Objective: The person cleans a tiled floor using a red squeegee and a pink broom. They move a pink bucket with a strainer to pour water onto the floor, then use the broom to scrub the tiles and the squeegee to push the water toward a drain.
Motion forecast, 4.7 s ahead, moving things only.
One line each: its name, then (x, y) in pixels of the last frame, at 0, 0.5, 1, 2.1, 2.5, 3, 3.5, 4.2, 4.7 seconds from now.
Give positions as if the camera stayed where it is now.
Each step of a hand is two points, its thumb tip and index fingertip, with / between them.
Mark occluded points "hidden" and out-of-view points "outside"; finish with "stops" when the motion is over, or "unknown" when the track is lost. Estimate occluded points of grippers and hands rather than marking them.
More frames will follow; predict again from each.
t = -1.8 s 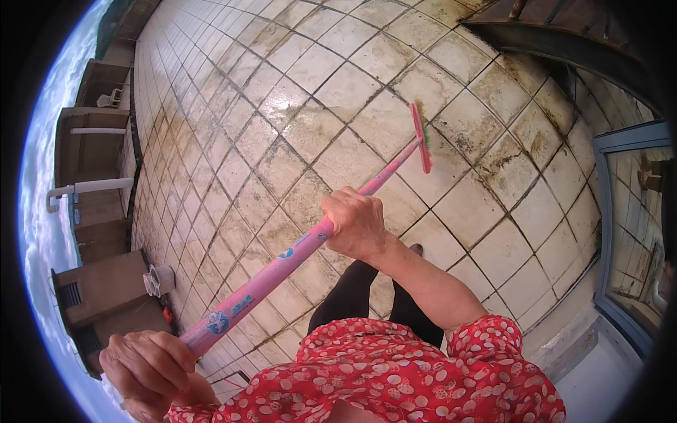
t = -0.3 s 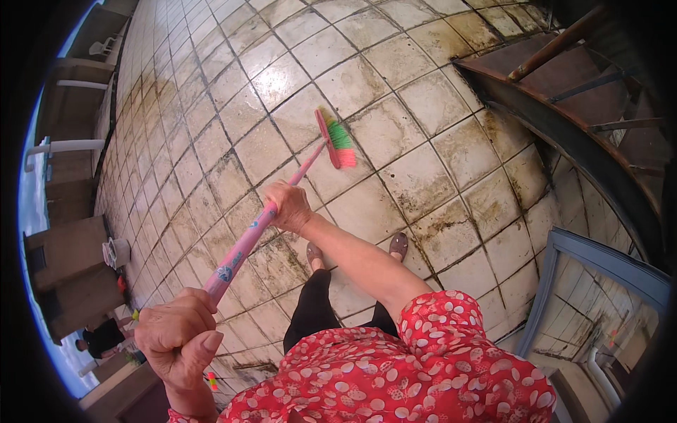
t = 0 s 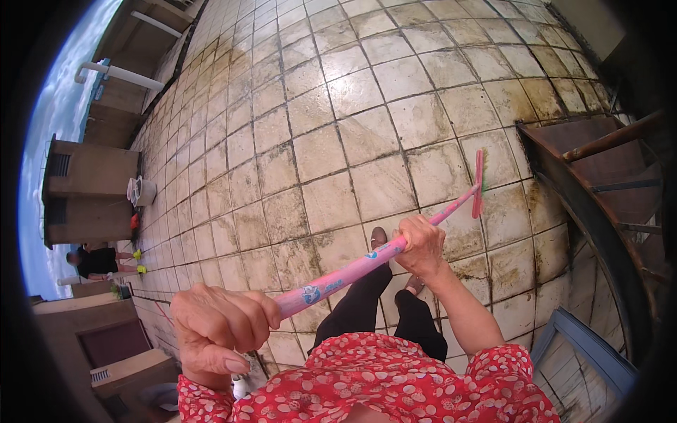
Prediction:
pink broom with multicolored bristles: (442, 215) (383, 147) (430, 93) (432, 53) (271, 11) (353, 13) outside outside outside
left hand: (270, 383)/(242, 371) (284, 183)/(257, 203) (301, 110)/(280, 129) (376, 35)/(358, 51) outside unknown
right hand: (396, 236)/(404, 239) (366, 185)/(371, 184) (411, 148)/(417, 147) (430, 109)/(438, 107) (292, 46)/(297, 41) (355, 11)/(358, 9) outside (303, 8)/(307, 6) outside

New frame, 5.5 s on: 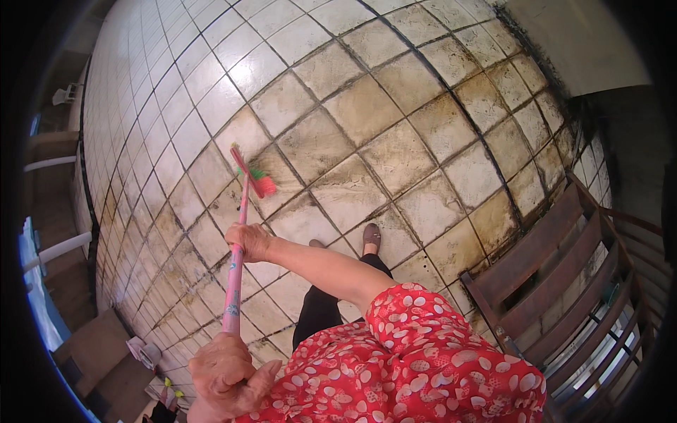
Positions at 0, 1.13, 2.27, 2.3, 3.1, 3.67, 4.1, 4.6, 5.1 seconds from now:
pink broom with multicolored bristles: (243, 211) (261, 110) (448, 17) (452, 20) (322, 1) outside outside outside (161, 11)
left hand: (216, 414)/outside (45, 248)/(58, 285) (441, 32)/(435, 55) (453, 35)/(445, 54) (202, 5)/(198, 45) outside outside outside (123, 8)/(121, 14)
right hand: (224, 267)/(227, 261) (215, 183)/(221, 179) (434, 69)/(438, 65) (439, 68)/(443, 64) (311, 69)/(315, 62) (311, 45)/(312, 41) outside (257, 39)/(261, 35) (201, 37)/(203, 31)

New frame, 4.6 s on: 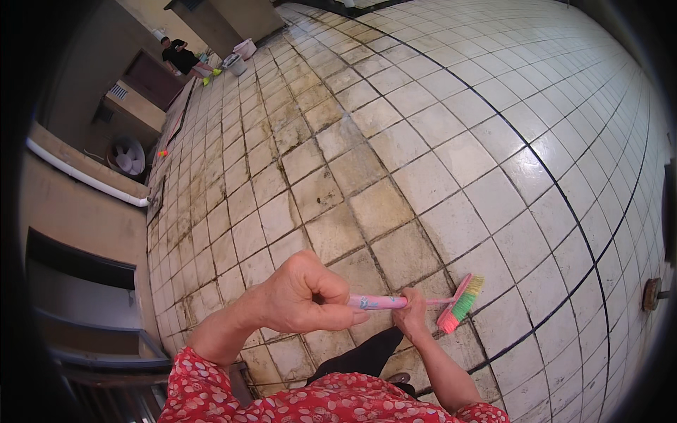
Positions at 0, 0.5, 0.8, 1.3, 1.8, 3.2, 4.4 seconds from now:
pink broom with multicolored bristles: (429, 302) (469, 179) (468, 161) (444, 67) (364, 47) (328, 70) (314, 14)
left hand: (365, 326)/(321, 324) (361, 175)/(330, 190) (417, 135)/(392, 133) (404, 27)/(388, 37) (363, 22)/(342, 22) (353, 67)/(351, 67) (336, 16)/(334, 16)
right hand: (399, 300)/(404, 304) (435, 227)/(444, 230) (437, 208)/(444, 210) (428, 127)/(437, 125) (368, 90)/(374, 89) (323, 9)/(325, 6) outside

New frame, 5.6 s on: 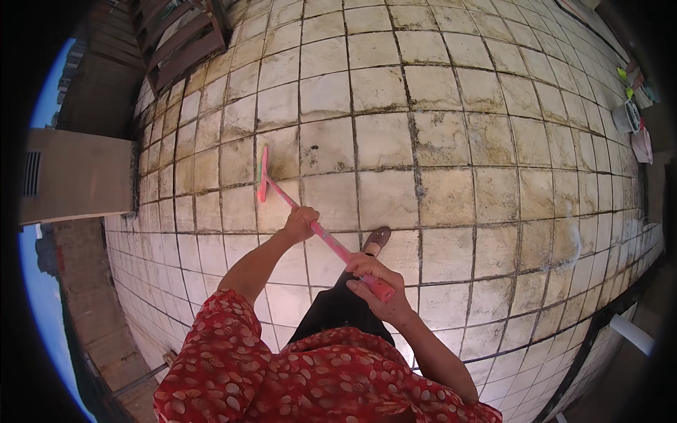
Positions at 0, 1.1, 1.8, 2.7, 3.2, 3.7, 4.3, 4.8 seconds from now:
pink broom with multicolored bristles: (289, 201) (435, 139) (515, 197) (606, 280) (547, 110) (588, 131) (513, 42) (617, 116)
left hand: (325, 228)/(319, 226) (457, 188)/(455, 184) (500, 240)/(497, 236) (583, 314)/(583, 309) (524, 164)/(524, 160) (597, 184)/(597, 180) (519, 92)/(517, 87) (618, 171)/(618, 166)
right hand: (361, 287)/(367, 281) (531, 222)/(533, 225) (585, 287)/(591, 294) (622, 333)/(625, 341) (616, 220)/(614, 216) (655, 145)/(658, 148) (590, 92)/(596, 95) unknown

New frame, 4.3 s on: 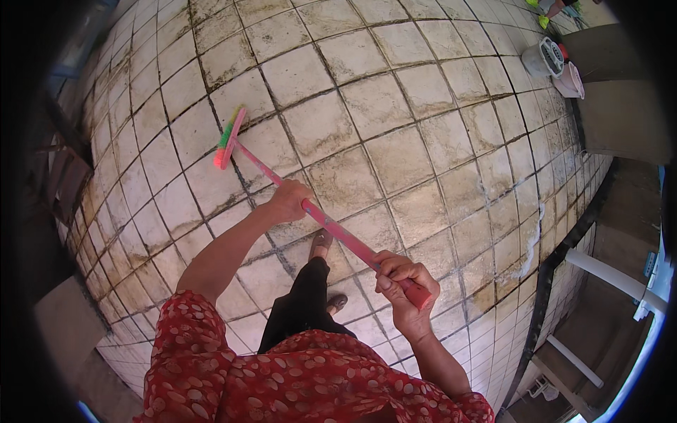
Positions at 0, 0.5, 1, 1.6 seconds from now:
pink broom with multicolored bristles: (272, 176) (492, 229) (479, 247) (545, 224)
left hand: (320, 209)/(314, 208) (490, 272)/(490, 269) (462, 267)/(458, 265) (508, 239)/(508, 238)
right hand: (394, 283)/(410, 283) (547, 388)/(554, 389) (540, 320)/(546, 322) (572, 317)/(572, 314)

